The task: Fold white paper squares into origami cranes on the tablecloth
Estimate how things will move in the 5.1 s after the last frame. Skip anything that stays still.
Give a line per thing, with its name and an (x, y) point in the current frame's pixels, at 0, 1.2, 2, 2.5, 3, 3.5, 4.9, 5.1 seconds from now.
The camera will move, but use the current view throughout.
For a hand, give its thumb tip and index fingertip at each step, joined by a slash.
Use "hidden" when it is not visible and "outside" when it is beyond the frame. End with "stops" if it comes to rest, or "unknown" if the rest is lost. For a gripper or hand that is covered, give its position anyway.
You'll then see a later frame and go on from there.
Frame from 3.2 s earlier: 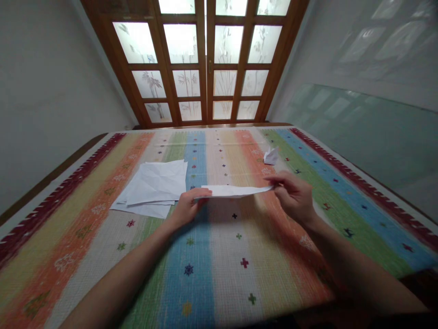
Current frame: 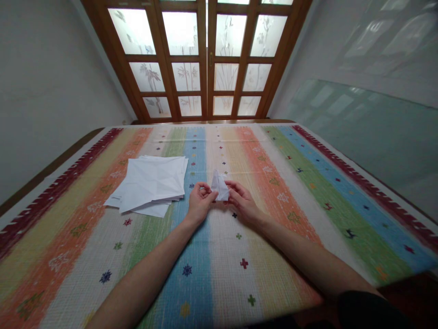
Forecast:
white origami crane paper: (220, 188) (224, 188) (228, 194) (238, 182) (243, 182) (225, 202) (227, 188) (226, 189)
left hand: (219, 192)/(209, 189) (220, 194)/(213, 192) (222, 199)/(225, 209) (227, 200)/(224, 198) (226, 200)/(223, 200) (222, 194)/(223, 187) (223, 193)/(224, 200) (229, 201)/(222, 187)
right hand: (228, 190)/(224, 184) (225, 196)/(225, 194) (232, 187)/(229, 188) (245, 179)/(244, 179) (249, 175)/(249, 177) (229, 193)/(232, 197) (231, 193)/(228, 196) (229, 197)/(231, 201)

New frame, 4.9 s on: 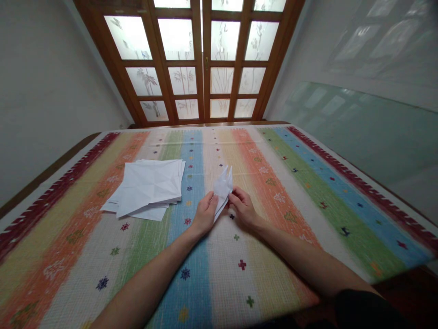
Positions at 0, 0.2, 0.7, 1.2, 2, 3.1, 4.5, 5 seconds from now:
white origami crane paper: (222, 190) (222, 191) (223, 201) (221, 202) (218, 196) (223, 192) (228, 185) (225, 189)
left hand: (219, 195)/(221, 202) (226, 202)/(219, 189) (220, 198)/(217, 192) (219, 194)/(217, 197) (219, 202)/(211, 187) (219, 207)/(212, 205) (217, 197)/(219, 195) (220, 199)/(219, 198)
right hand: (228, 195)/(225, 197) (226, 199)/(228, 202) (228, 201)/(231, 203) (224, 196)/(232, 193) (219, 206)/(223, 185) (225, 196)/(227, 187) (229, 188)/(229, 187) (227, 195)/(223, 193)

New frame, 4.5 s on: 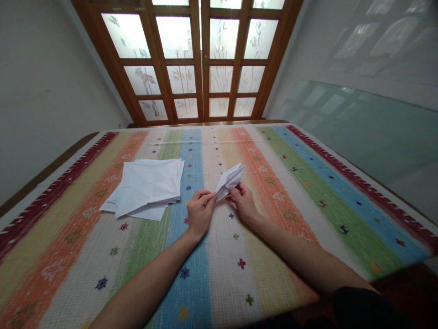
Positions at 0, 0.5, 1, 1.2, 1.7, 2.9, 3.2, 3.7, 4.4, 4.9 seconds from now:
white origami crane paper: (227, 184) (224, 188) (218, 194) (218, 193) (215, 192) (217, 192) (216, 195) (217, 196) (217, 192) (227, 192)
left hand: (216, 196)/(218, 195) (219, 198)/(218, 197) (212, 190)/(211, 202) (214, 193)/(214, 203) (209, 189)/(210, 196) (218, 200)/(209, 182) (220, 200)/(211, 183) (220, 199)/(212, 188) (221, 199)/(216, 183) (217, 195)/(216, 187)
right hand: (228, 187)/(228, 186) (226, 194)/(222, 192) (225, 193)/(228, 187) (223, 194)/(226, 188) (221, 196)/(221, 192) (225, 193)/(224, 194) (227, 195)/(223, 198) (224, 203)/(227, 197) (227, 198)/(227, 200) (229, 190)/(234, 185)

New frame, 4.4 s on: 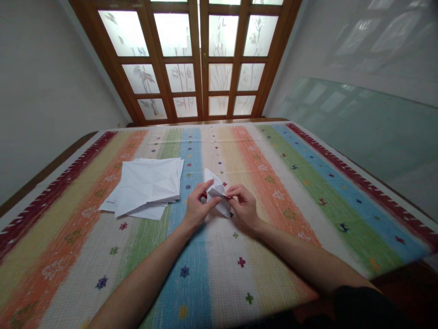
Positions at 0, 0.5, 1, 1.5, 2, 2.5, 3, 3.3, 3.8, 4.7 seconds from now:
white origami crane paper: (217, 191) (226, 191) (225, 198) (225, 197) (224, 198) (224, 201) (218, 198) (217, 197) (222, 186) (220, 186)
left hand: (220, 198)/(215, 182) (217, 194)/(216, 186) (218, 203)/(221, 184) (229, 215)/(225, 189) (219, 197)/(214, 200) (223, 202)/(216, 191) (218, 200)/(216, 185) (215, 196)/(210, 181) (218, 198)/(211, 200) (217, 194)/(210, 194)
right hand: (226, 197)/(227, 199) (228, 189)/(234, 184) (226, 189)/(221, 192) (224, 190)/(217, 191) (226, 187)/(221, 188) (227, 189)/(230, 187) (220, 203)/(226, 199) (224, 202)/(227, 194) (229, 189)/(234, 190) (225, 200)/(228, 188)

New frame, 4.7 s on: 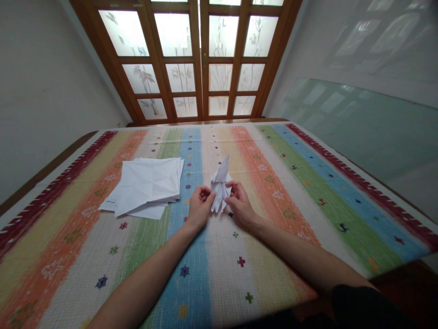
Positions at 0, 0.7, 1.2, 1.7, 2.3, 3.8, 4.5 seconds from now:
white origami crane paper: (220, 186) (211, 195) (204, 191) (199, 186) (205, 190) (216, 193) (217, 196)
left hand: (217, 194)/(210, 194) (204, 187)/(205, 186) (197, 181)/(195, 185) (191, 179)/(190, 184) (197, 180)/(194, 180) (214, 195)/(213, 183) (214, 197)/(215, 182)
right hand: (225, 200)/(227, 187) (218, 205)/(218, 193) (213, 210)/(217, 209) (218, 200)/(222, 195) (217, 205)/(220, 197) (226, 191)/(227, 187) (226, 200)/(224, 187)

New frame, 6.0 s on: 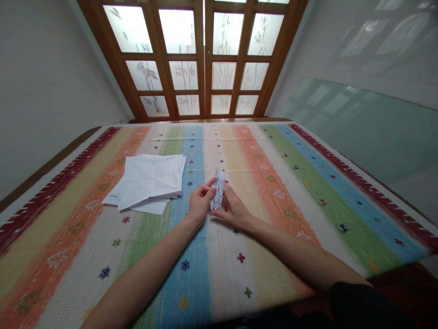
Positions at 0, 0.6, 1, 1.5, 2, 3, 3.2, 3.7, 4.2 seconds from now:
white origami crane paper: (218, 191) (218, 179) (224, 185) (224, 188) (223, 188) (226, 188) (226, 189) (227, 188) (224, 188)
left hand: (216, 187)/(212, 194) (201, 178)/(200, 184) (200, 186)/(200, 185) (209, 197)/(223, 190) (218, 200)/(209, 175) (227, 180)/(218, 166) (229, 178)/(217, 163) (225, 181)/(220, 168) (219, 220)/(224, 198)
right hand: (211, 212)/(214, 182) (239, 179)/(238, 183) (245, 169)/(245, 176) (243, 174)/(246, 176) (238, 194)/(224, 192) (224, 201)/(227, 177) (227, 210)/(230, 183) (227, 192)/(235, 172) (241, 196)/(235, 179)

